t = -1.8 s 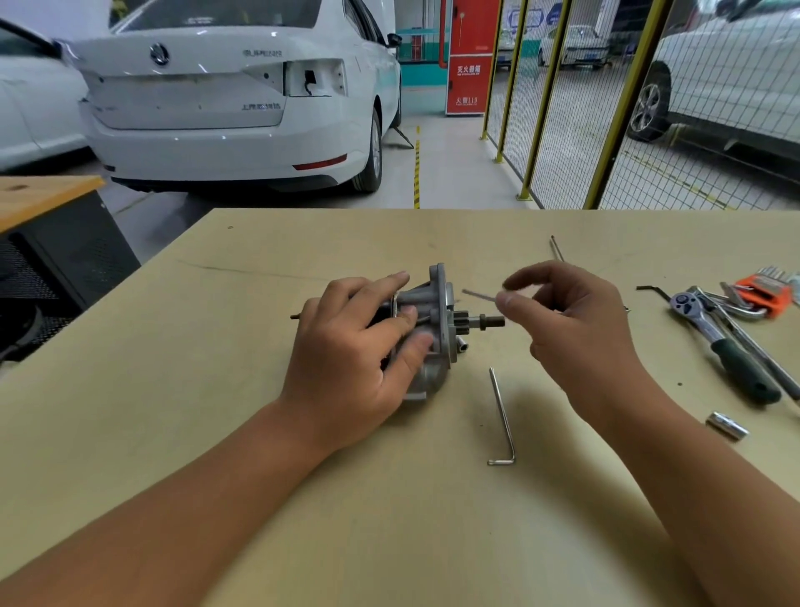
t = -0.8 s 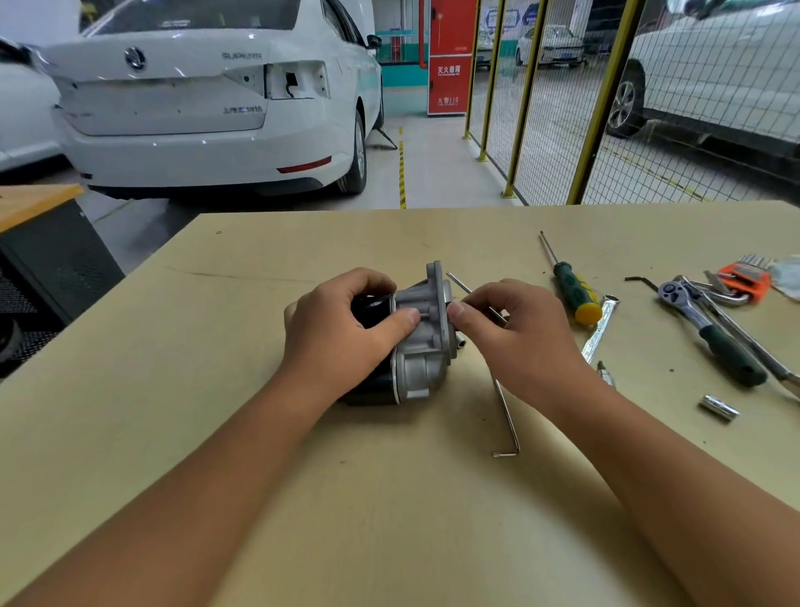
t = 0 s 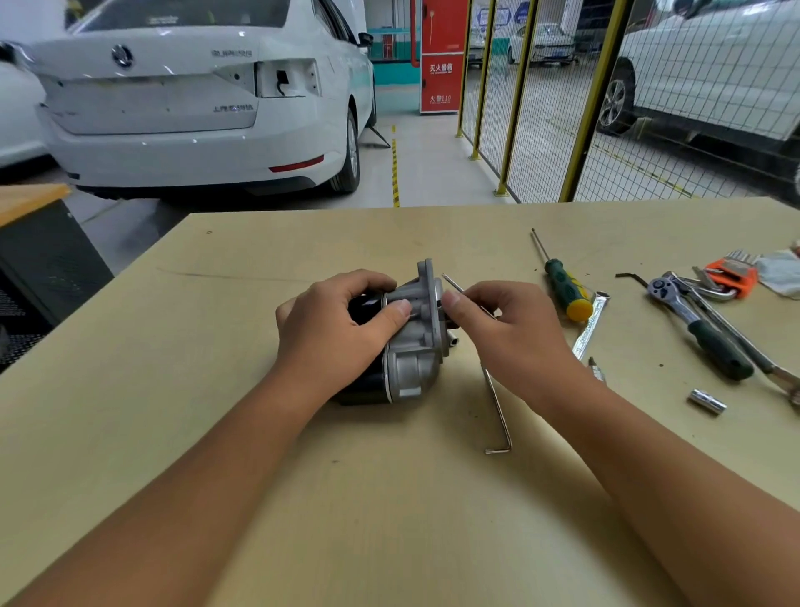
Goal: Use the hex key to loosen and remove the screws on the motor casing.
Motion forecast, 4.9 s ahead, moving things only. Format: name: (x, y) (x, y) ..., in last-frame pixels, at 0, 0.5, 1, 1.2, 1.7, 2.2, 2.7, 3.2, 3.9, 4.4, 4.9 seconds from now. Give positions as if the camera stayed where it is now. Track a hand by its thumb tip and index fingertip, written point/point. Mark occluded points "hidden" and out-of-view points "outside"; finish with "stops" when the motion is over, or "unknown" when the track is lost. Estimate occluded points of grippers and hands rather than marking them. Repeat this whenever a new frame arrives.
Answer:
long silver hex key: (472, 299) (475, 298) (475, 300) (475, 302) (463, 288) (478, 301) (464, 297) (457, 287) (473, 301) (477, 300) (463, 295)
left hand: (408, 296)/(402, 289) (416, 301)/(402, 288) (416, 303)/(400, 287) (415, 304)/(400, 287) (411, 297)/(400, 286) (428, 289)/(406, 286) (425, 313)/(412, 282) (423, 299)/(415, 280) (425, 305)/(416, 282) (421, 298)/(413, 279) (423, 305)/(412, 281)
right hand: (447, 291)/(443, 313) (442, 303)/(446, 314) (443, 302)/(449, 317) (442, 299)/(448, 319) (444, 296)/(447, 316) (443, 309)/(447, 314) (443, 300)/(457, 324) (443, 293)/(452, 319) (444, 300)/(455, 329) (443, 308)/(448, 321) (447, 300)/(453, 330)

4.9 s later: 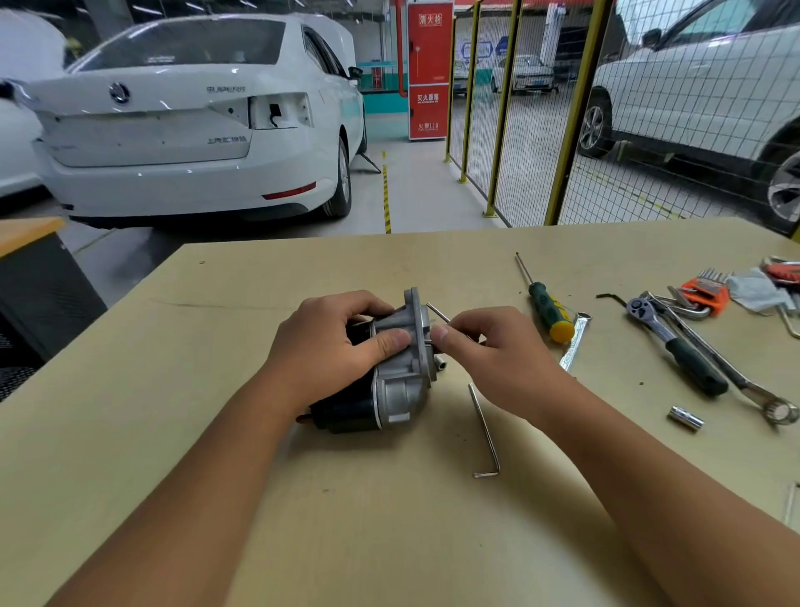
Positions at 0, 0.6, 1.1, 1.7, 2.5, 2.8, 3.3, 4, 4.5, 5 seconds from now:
long silver hex key: (448, 320) (462, 326) (458, 325) (462, 324) (464, 326) (466, 325) (464, 324) (461, 327) (455, 313) (464, 317)
left hand: (408, 332)/(398, 309) (403, 327)/(397, 305) (402, 333)/(396, 308) (401, 333)/(397, 307) (405, 337)/(397, 305) (401, 341)/(400, 338) stops
right hand: (432, 326)/(439, 355) (431, 334)/(433, 346) (435, 326)/(440, 352) (430, 329)/(432, 342) (429, 333)/(435, 346) (431, 331)/(436, 342) (434, 331)/(436, 342) (435, 330)/(439, 348) (436, 318)/(437, 342) (433, 329)/(436, 335)

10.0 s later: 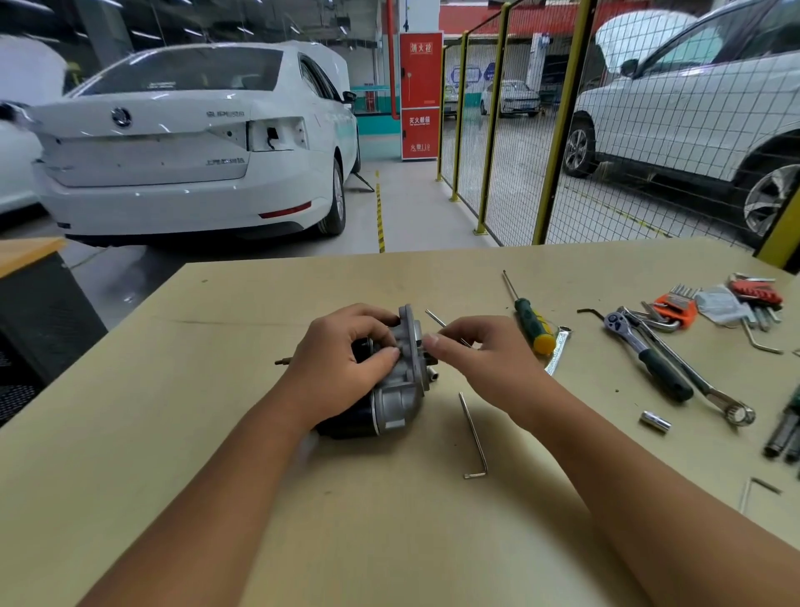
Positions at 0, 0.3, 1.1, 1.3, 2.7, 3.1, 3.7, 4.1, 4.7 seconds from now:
right hand: (424, 336)/(429, 351) (427, 335)/(428, 348) (430, 337)/(436, 347) (433, 330)/(438, 350) (432, 350)/(433, 351) (437, 347)/(443, 355) (429, 342)/(434, 346) (435, 328)/(433, 342) (436, 334)/(445, 355)

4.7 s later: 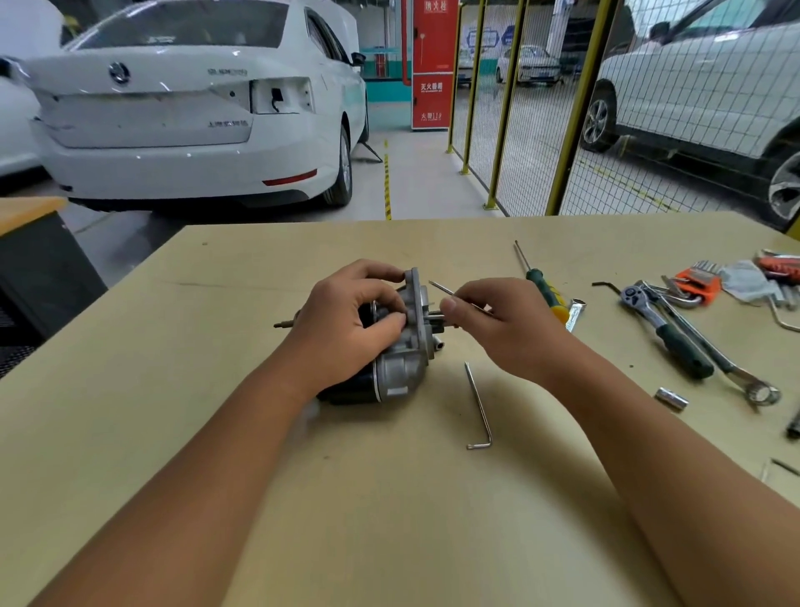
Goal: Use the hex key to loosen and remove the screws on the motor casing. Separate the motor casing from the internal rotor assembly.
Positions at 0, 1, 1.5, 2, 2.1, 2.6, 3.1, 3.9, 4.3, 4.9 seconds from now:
black and silver starter motor: (388, 349) (387, 351) (387, 352) (386, 339) (384, 337) (378, 326) (361, 318) (358, 313) (356, 321) (358, 321)
long silver hex key: (464, 300) (468, 303) (484, 284) (495, 322) (494, 326) (505, 318) (503, 298) (464, 295) (422, 337) (420, 330)
long dark screw: (434, 312) (433, 315) (446, 310) (475, 350) (476, 351) (469, 351) stops
left hand: (397, 317)/(404, 318) (396, 320)/(404, 320) (400, 321)/(407, 320) (386, 415)/(410, 304) (382, 405)/(410, 302) (386, 375)/(403, 310) (361, 302)/(374, 265) (394, 322)/(367, 256) (384, 316)/(378, 250) (392, 333)/(383, 252)
right hand: (443, 300)/(452, 323) (436, 314)/(448, 322) (461, 308)/(470, 311) (485, 343)/(498, 344) (485, 348)/(498, 346) (478, 329)/(490, 327) (481, 307)/(487, 310) (467, 297)/(472, 301) (422, 335)/(434, 345) (421, 330)/(435, 344)

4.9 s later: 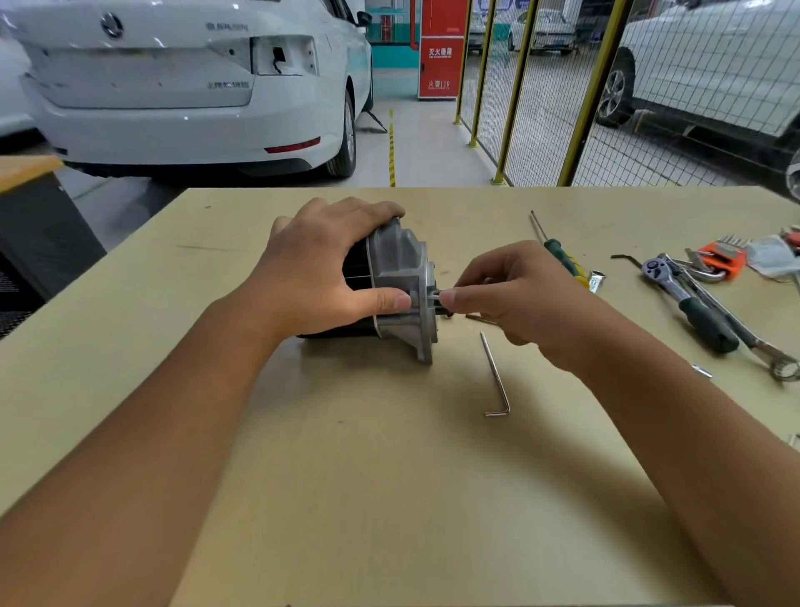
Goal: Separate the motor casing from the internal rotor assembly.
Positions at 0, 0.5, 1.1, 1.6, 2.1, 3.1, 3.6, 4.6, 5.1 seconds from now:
long silver hex key: (439, 295) (440, 294) (487, 260) (469, 244) (451, 236) (446, 248) (456, 240) (444, 240) (445, 240)
left hand: (411, 296)/(401, 212) (410, 296)/(400, 210) (411, 297)/(395, 211) (411, 299)/(396, 208) (412, 297)/(396, 210) (412, 296)/(394, 208) (411, 241)/(394, 215) (409, 260)/(395, 207) (415, 228)/(390, 216)
right hand: (440, 295)/(454, 310) (444, 294)/(457, 298) (476, 237)/(483, 243) (447, 278)/(447, 286) (433, 285)/(440, 269) (431, 288)/(443, 280) (439, 243)/(451, 240) (434, 249)/(436, 244) (434, 252)/(427, 222)

